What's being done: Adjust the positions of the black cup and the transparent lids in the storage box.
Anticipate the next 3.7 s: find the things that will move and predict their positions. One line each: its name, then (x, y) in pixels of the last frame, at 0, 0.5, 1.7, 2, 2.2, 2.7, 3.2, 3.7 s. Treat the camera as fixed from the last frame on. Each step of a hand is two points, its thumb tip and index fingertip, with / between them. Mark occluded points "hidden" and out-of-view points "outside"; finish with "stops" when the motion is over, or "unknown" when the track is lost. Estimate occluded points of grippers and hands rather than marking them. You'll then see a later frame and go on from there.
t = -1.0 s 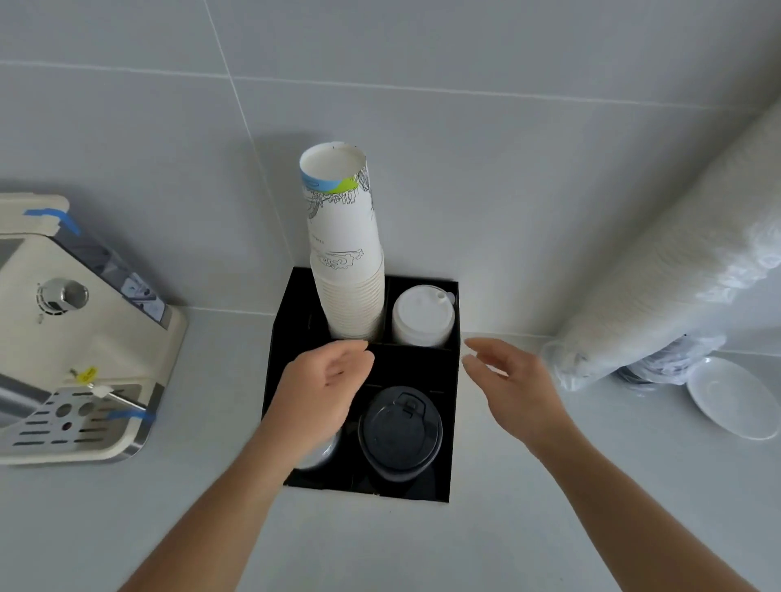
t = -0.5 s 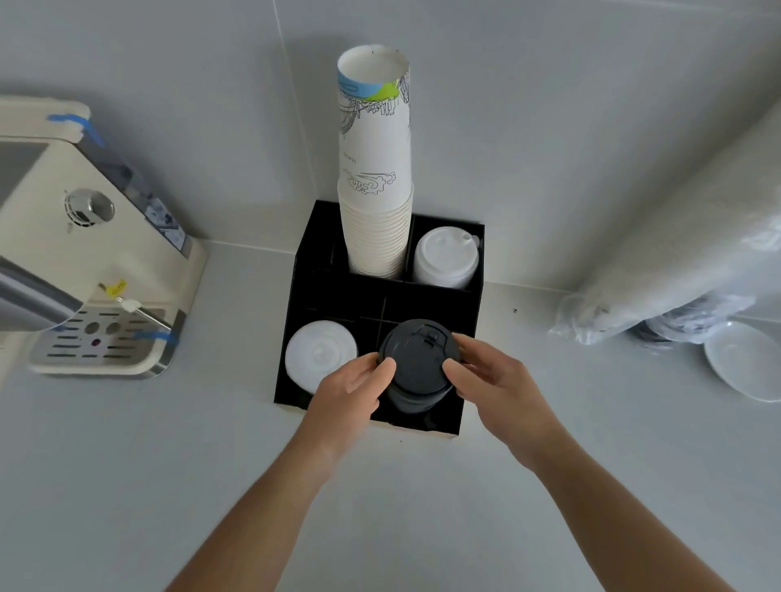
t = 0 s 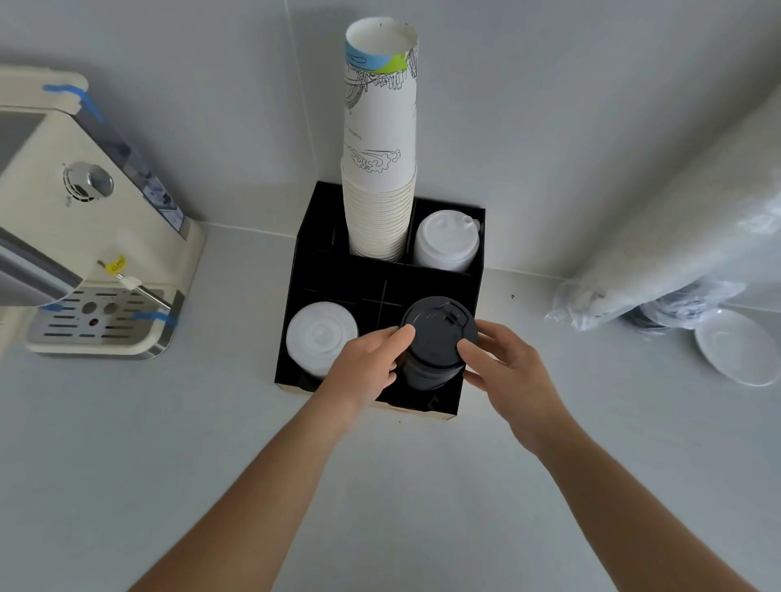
left hand: (414, 329)/(426, 341) (410, 332)/(412, 332) (291, 384)/(291, 372) (277, 367)/(274, 355) (291, 341)/(286, 325) (300, 336)/(287, 355) (296, 332)/(286, 350) (291, 334)/(285, 354)
right hand: (459, 343)/(456, 323) (457, 344)/(447, 322) (385, 406)/(374, 391) (343, 384)/(350, 364) (330, 371)/(344, 330) (335, 373)/(341, 335) (335, 369)/(324, 343) (339, 373)/(321, 359)

